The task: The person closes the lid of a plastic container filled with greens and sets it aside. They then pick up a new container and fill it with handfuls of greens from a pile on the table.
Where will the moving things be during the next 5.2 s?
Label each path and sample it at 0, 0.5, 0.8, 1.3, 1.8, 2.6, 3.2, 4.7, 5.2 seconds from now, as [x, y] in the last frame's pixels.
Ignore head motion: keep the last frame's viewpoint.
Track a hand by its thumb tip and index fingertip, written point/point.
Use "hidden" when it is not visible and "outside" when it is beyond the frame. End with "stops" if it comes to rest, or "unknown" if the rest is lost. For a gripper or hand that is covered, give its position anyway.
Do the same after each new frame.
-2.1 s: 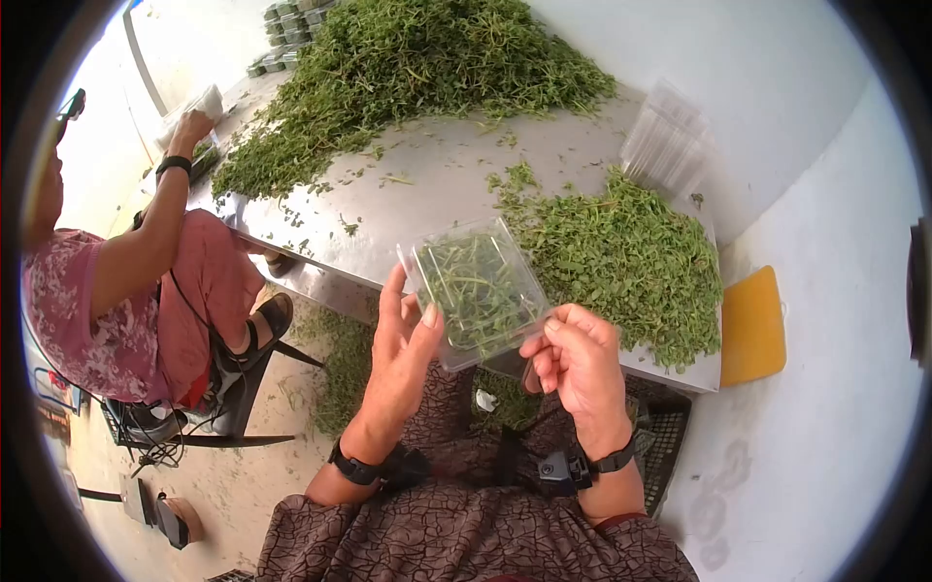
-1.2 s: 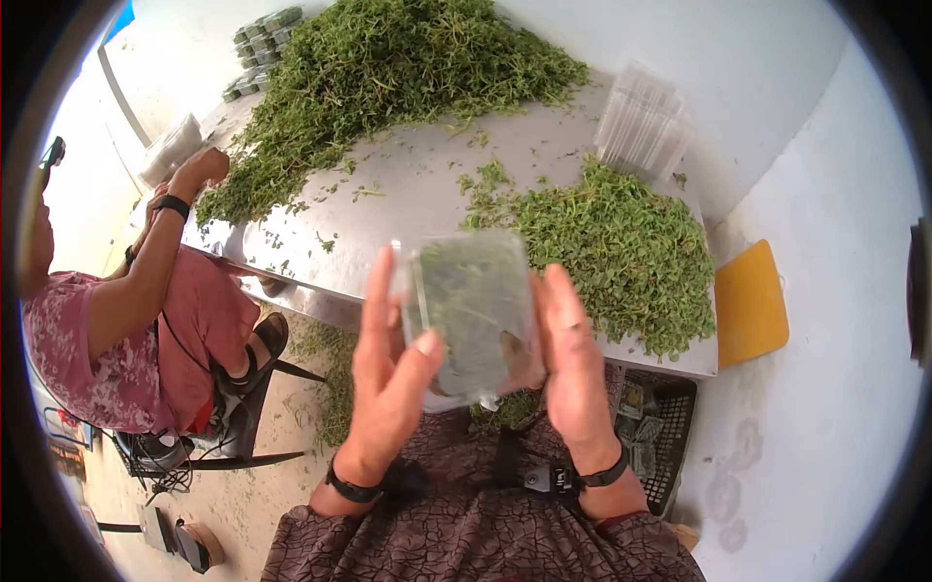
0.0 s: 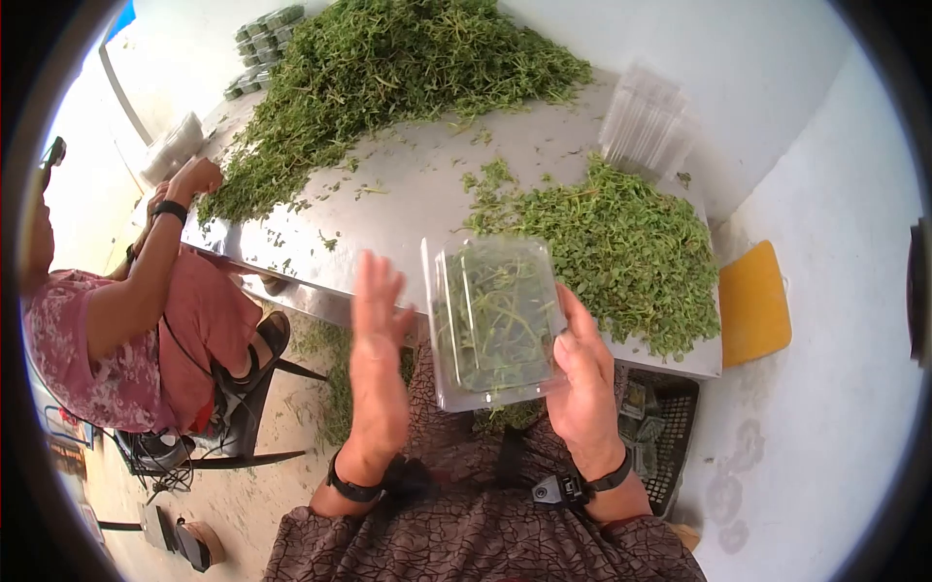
clear plastic clamshell container filled with greens: [495, 322] [505, 324] [508, 321] [480, 317] [496, 321] [479, 376] [480, 406] [450, 297] [452, 301]
left hand: [396, 324]/[383, 255] [360, 335]/[392, 238] [385, 324]/[412, 248] [443, 332]/[405, 250] [442, 313]/[433, 247] [390, 289]/[410, 265] [475, 402]/[489, 348] [455, 244]/[449, 222] [447, 256]/[434, 246]
right hand: [561, 337]/[548, 288] [578, 334]/[564, 288] [572, 338]/[573, 287] [587, 335]/[568, 286] [588, 328]/[569, 288] [549, 338]/[516, 315] [495, 354]/[487, 362] [524, 297]/[515, 281] [524, 310]/[518, 289]

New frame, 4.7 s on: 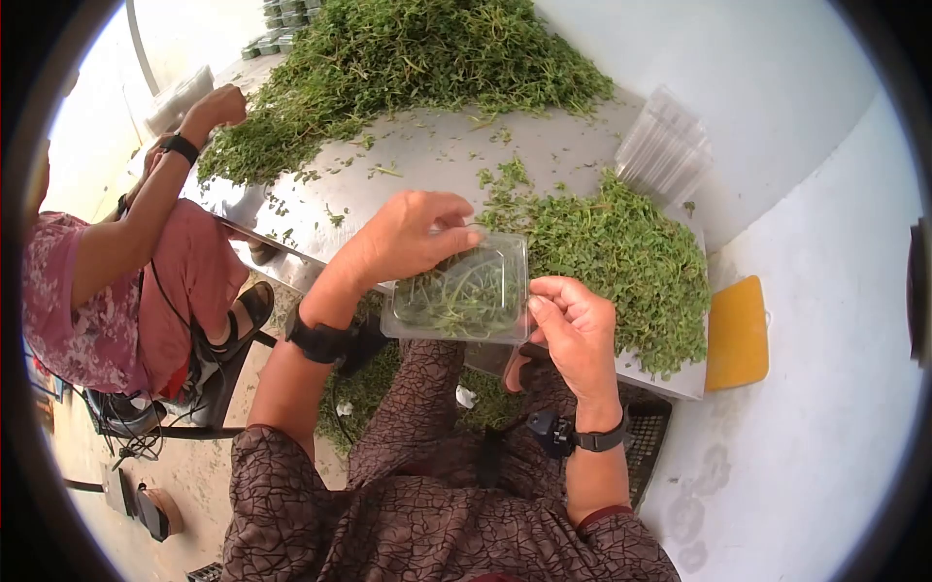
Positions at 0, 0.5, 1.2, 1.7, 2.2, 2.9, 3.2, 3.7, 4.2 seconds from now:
clear plastic clamshell container filled with greens: [459, 291] [462, 295] [463, 279] [462, 270] stops
left hand: [473, 238]/[466, 215] [464, 249]/[453, 238] [440, 331]/[489, 260] [484, 351]/[515, 262] [500, 343]/[524, 268] stops
right hand: [533, 300]/[525, 283] [531, 313]/[527, 292] [533, 309]/[525, 291] [523, 310]/[525, 293] [526, 302]/[532, 294] [561, 290]/[552, 290] [629, 287]/[629, 273] [530, 295]/[535, 275] [545, 295]/[546, 289]

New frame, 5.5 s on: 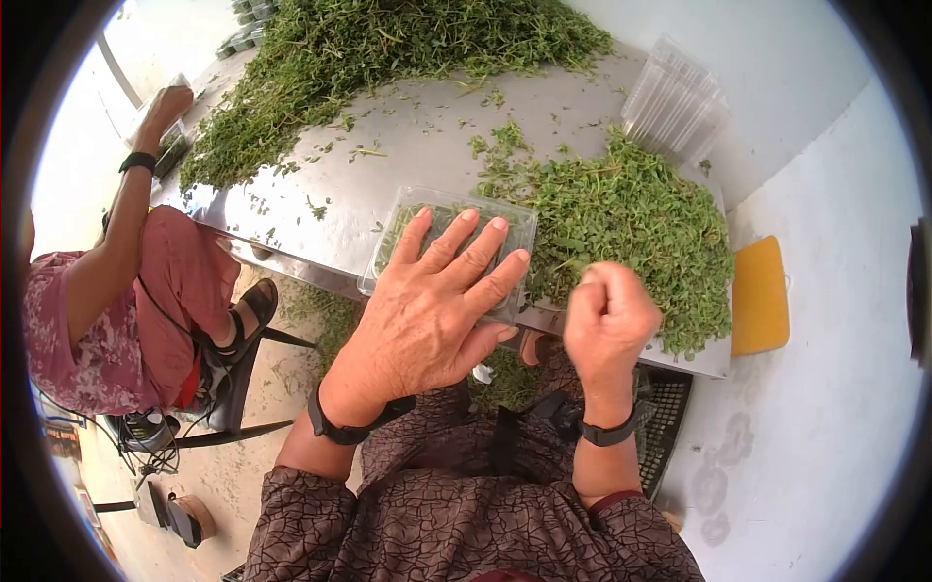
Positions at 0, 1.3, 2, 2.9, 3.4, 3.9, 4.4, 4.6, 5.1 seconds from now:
clear plastic clamshell container filled with greens: [451, 253] [452, 252] hidden [453, 254] [452, 252] [449, 255] [454, 241] [452, 248] [444, 276]
right hand: [582, 280]/[582, 274] [541, 280]/[540, 269] [532, 281]/[538, 257] [543, 278]/[544, 270] [654, 262]/[646, 263] [544, 283]/[558, 258] [513, 276]/[529, 243] [512, 280]/[532, 239] [504, 316]/[529, 225]

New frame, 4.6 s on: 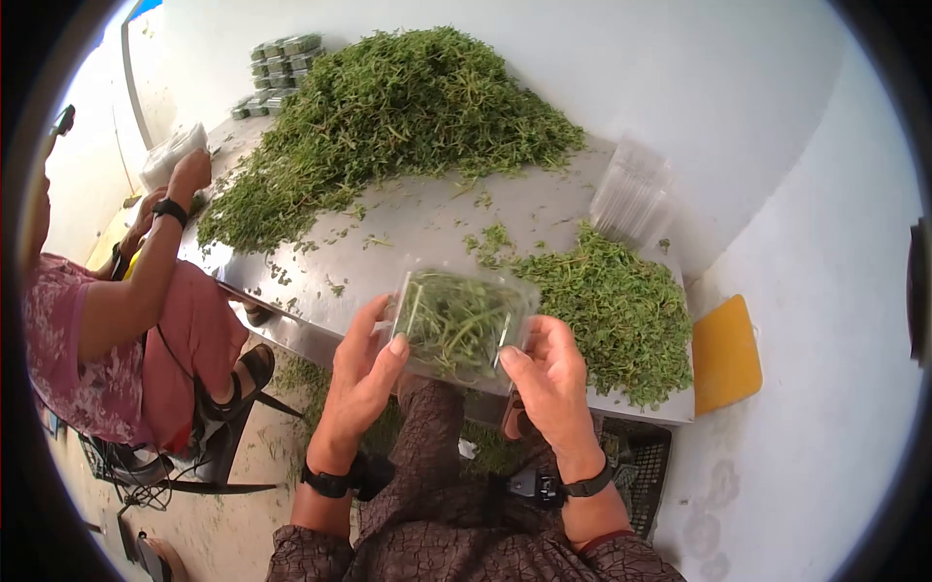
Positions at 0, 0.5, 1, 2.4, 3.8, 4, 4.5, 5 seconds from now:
clear plastic clamshell container filled with greens: [459, 326] [455, 346] [501, 272] [542, 194] stops
clear hinged plastic clamshell container: hidden hidden hidden hidden [630, 177] [633, 175] [638, 161] [594, 141]
left hand: [399, 339]/[393, 302] [393, 355]/[390, 310] [393, 297]/[396, 271] [410, 295]/[408, 285] stops
right hand: [504, 350]/[518, 319] [502, 372]/[516, 308] [548, 281]/[541, 271] [557, 193]/[578, 216] [643, 172]/[641, 174] [649, 165]/[650, 168] [663, 153]/[668, 152] [629, 214]/[633, 204]

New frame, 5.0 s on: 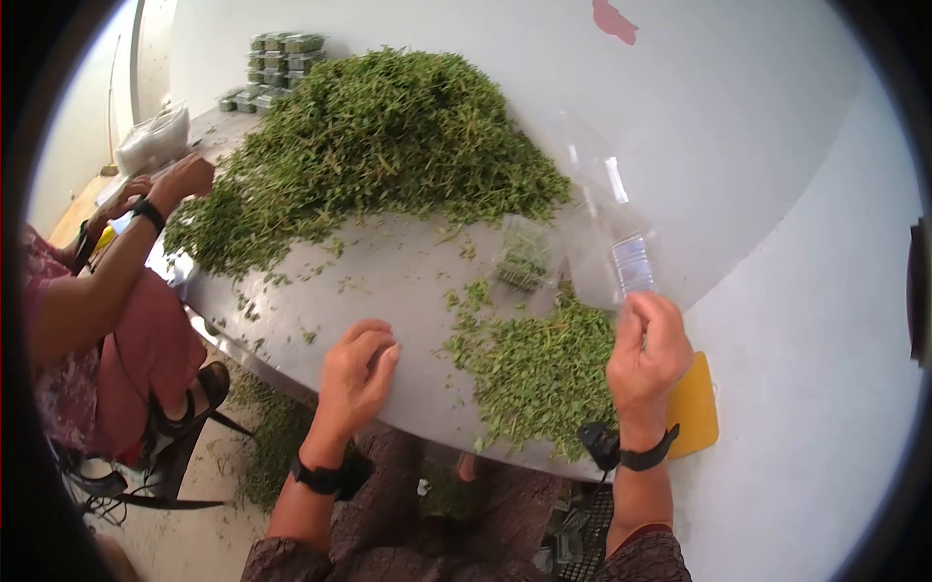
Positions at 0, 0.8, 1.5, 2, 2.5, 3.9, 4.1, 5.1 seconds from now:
clear hinged plastic clamshell container: [609, 226] [458, 414] [487, 494] [423, 430] [386, 362] [399, 327] [399, 330] [386, 316]
left hand: [390, 349]/[388, 343] [421, 464]/[437, 395] [469, 513]/[449, 466] [395, 473]/[393, 434] [365, 410]/[352, 379] [385, 372]/[392, 357] [383, 373]/[391, 356] [374, 366]/[378, 350]
right hand: [630, 305]/[637, 297] [512, 484]/[516, 477] [533, 503]/[528, 493] [478, 494]/[475, 485] [463, 422]/[454, 400] [609, 335]/[611, 321] [593, 332]/[585, 318] [580, 340]/[583, 324]

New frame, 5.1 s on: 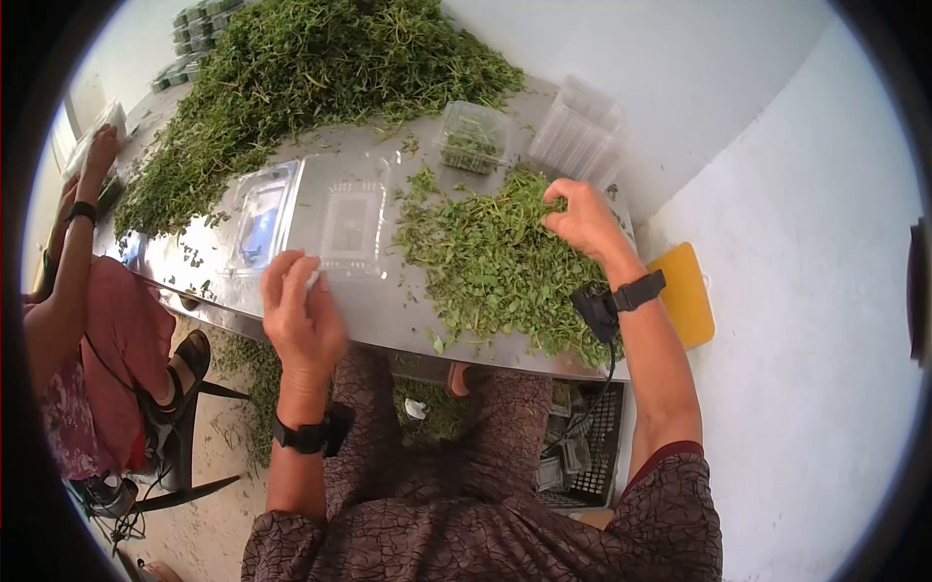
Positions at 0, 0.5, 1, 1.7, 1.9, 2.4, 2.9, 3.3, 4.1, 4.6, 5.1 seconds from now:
clear hinged plastic clamshell container: [309, 217] [285, 210] [279, 211] [277, 213] [274, 211] [275, 205] [290, 205] [291, 214] stops
handful of leafy greens: hidden hidden [495, 198] [445, 208] [439, 160] [402, 195] [402, 195] [402, 195] [364, 179] [381, 183] [381, 183]
left hand: [312, 278]/[310, 257] [296, 263]/[292, 240] [302, 263]/[291, 240] [300, 262]/[290, 241] [300, 263]/[290, 240] [290, 257]/[271, 222] [287, 257]/[261, 224] [373, 271]/[383, 236] [409, 222]/[428, 192] [506, 259]/[512, 252] [510, 299]/[517, 290]
right hand: [545, 220]/[547, 203] [512, 192]/[536, 173] [486, 208]/[486, 190] [450, 228]/[445, 197] [440, 178]/[441, 157] [563, 236]/[578, 180] [604, 355]/[636, 307] [574, 335]/[587, 311] [574, 322]/[581, 318] stops

